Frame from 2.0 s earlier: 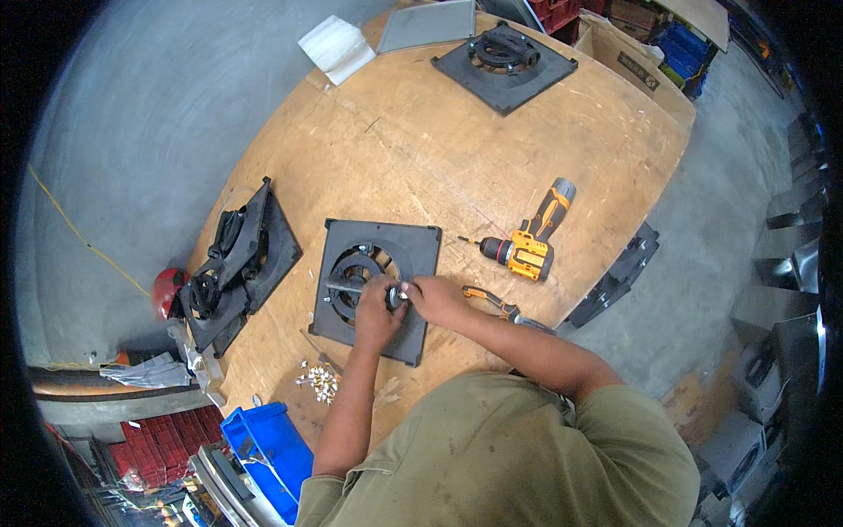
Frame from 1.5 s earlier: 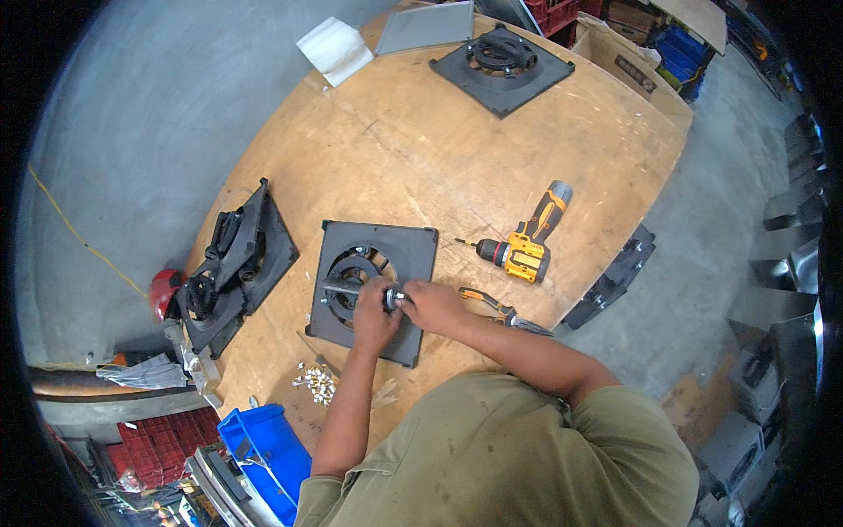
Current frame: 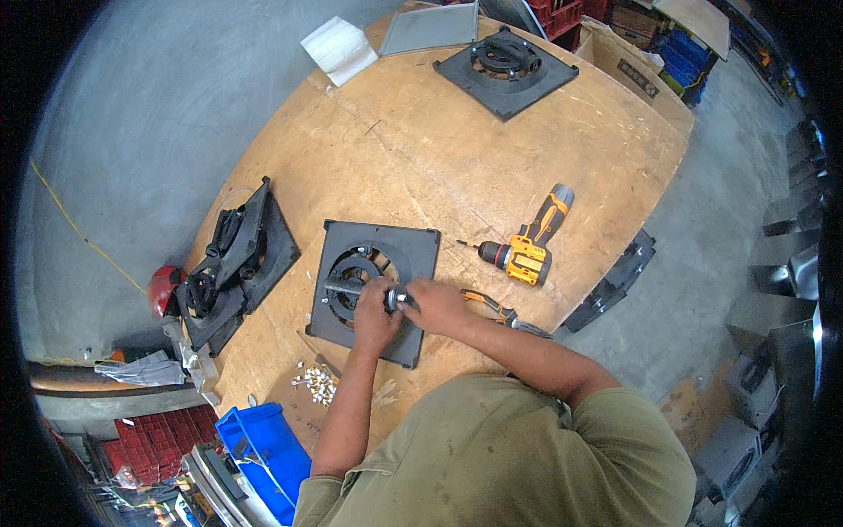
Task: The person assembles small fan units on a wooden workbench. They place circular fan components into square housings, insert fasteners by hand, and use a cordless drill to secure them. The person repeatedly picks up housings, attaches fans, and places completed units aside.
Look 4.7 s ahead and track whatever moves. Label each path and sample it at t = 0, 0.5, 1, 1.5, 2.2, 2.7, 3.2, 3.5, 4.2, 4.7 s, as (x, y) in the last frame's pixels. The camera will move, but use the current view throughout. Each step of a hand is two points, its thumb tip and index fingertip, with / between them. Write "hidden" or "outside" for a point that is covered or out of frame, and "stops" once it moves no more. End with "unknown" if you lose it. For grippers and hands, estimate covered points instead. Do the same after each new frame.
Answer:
black square burner housing: (373, 291) (373, 291) (373, 291) (373, 291) (373, 291) (373, 291) (373, 291) (373, 291) (366, 288) (353, 304)
small brass fitting with white tape: (400, 298) (399, 298) (400, 300) (400, 296) (400, 297) (400, 296) (419, 271) (421, 266) hidden hidden
left hand: (400, 306)/(391, 285) (402, 308)/(393, 285) (400, 308)/(392, 286) (403, 305)/(392, 284) (400, 308)/(392, 286) (402, 306)/(395, 285) (411, 291)/(407, 268) (412, 283)/(410, 266) (415, 263)/(417, 247) (405, 349)/(371, 325)
right hand: (403, 297)/(416, 296) (417, 302)/(421, 300) (407, 307)/(405, 296) (401, 289)/(403, 293) (403, 305)/(411, 295) (397, 296)/(405, 302) (421, 274)/(424, 273) (425, 265)/(428, 270) (377, 257)/(374, 239) (373, 245)/(366, 223)

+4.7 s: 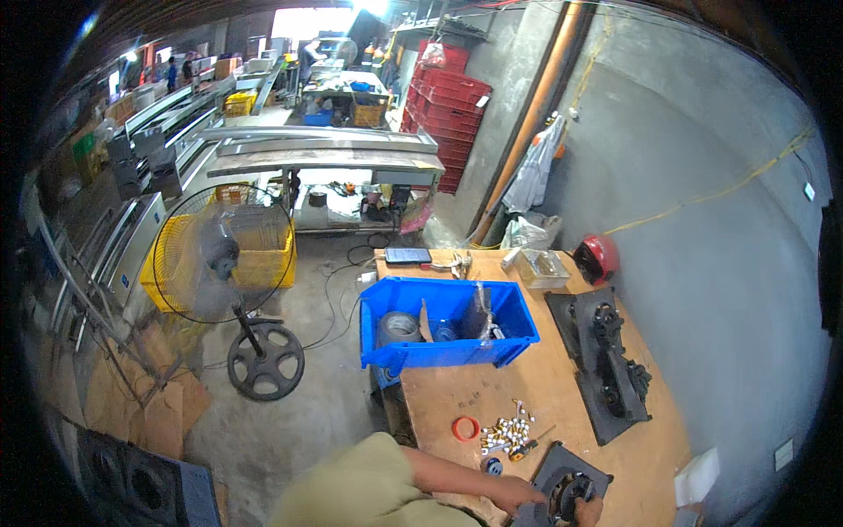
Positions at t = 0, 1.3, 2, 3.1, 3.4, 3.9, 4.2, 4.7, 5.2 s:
black square burner housing: (564, 491) outside outside stops
black square burner housing: outside outside outside outside outside outside outside outside (579, 495)
left hand: (512, 517)/(546, 501) outside outside outside outside (517, 495)/(531, 485) (452, 473)/(453, 460) (335, 468)/(330, 460) (452, 432)/(452, 422)
right hand: (578, 501)/(592, 498) outside outside outside outside outside outside outside (582, 504)/(600, 502)

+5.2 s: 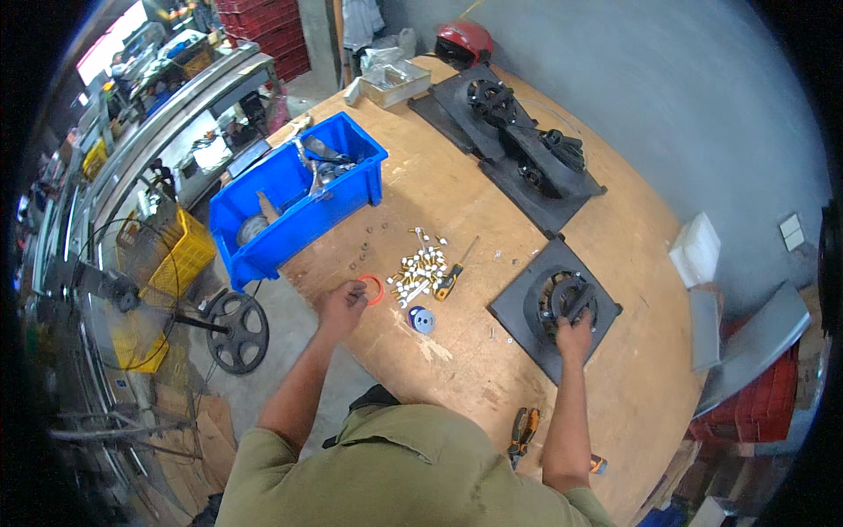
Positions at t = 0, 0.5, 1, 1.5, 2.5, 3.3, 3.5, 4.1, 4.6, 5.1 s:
black square burner housing: (557, 307) (547, 318) (548, 319) (548, 319) (548, 319) (548, 319) (548, 319) (555, 325) (551, 332) (551, 332)
small brass fitting with white tape: hidden hidden (451, 329) (463, 349) (487, 352) (501, 389) (501, 382) (519, 339) (527, 339) (531, 342)
round silver metal disc: (421, 319) (421, 319) (421, 319) (421, 319) (421, 319) (446, 327) (510, 352) hidden hidden hidden
left hand: (365, 299)/(362, 289) (393, 289)/(395, 272) (453, 338)/(458, 313) (350, 277)/(353, 264) (425, 322)/(435, 303) (431, 335)/(452, 323) (492, 350)/(522, 347) (521, 335)/(539, 337) stops
right hand: (562, 319)/(586, 309) (553, 338)/(577, 325) (456, 325)/(454, 321) (456, 352)/(458, 344) (478, 355)/(486, 344) (495, 391)/(502, 385) (497, 382)/(503, 380) (514, 340)/(518, 344) (522, 336)/(528, 342) (525, 337)/(531, 344)

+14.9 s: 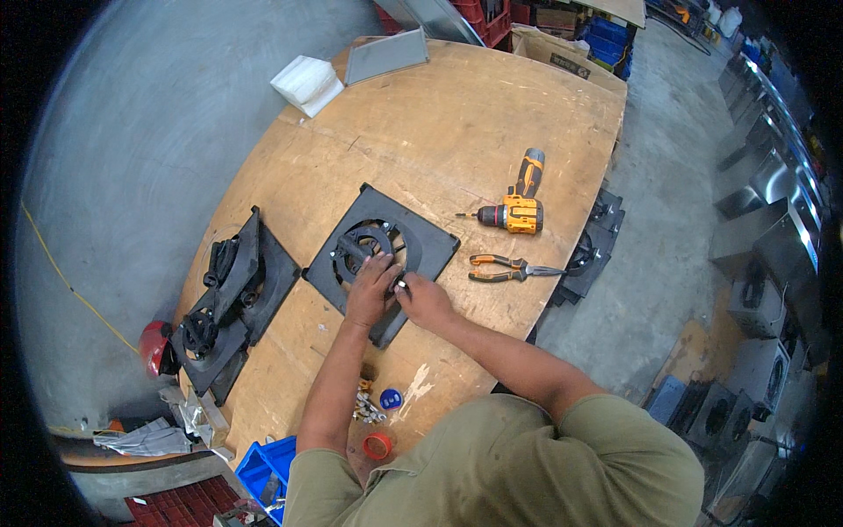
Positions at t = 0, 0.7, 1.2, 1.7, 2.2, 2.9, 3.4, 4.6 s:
black square burner housing: (381, 263) (381, 263) (381, 263) (381, 263) (381, 263) (381, 263) (378, 262) (407, 224)
left hand: (395, 290)/(398, 265) (397, 292)/(399, 265) (396, 291)/(399, 265) (400, 292)/(400, 266) (399, 290)/(402, 265) (400, 291)/(401, 265) (384, 363)/(359, 341) (414, 430)/(395, 423)
right hand: (398, 283)/(408, 288) (404, 275)/(403, 285) (403, 276)/(397, 293) (407, 279)/(402, 294) (404, 276)/(402, 290) (403, 280)/(402, 294) (402, 257)/(413, 251) (452, 157)/(417, 97)

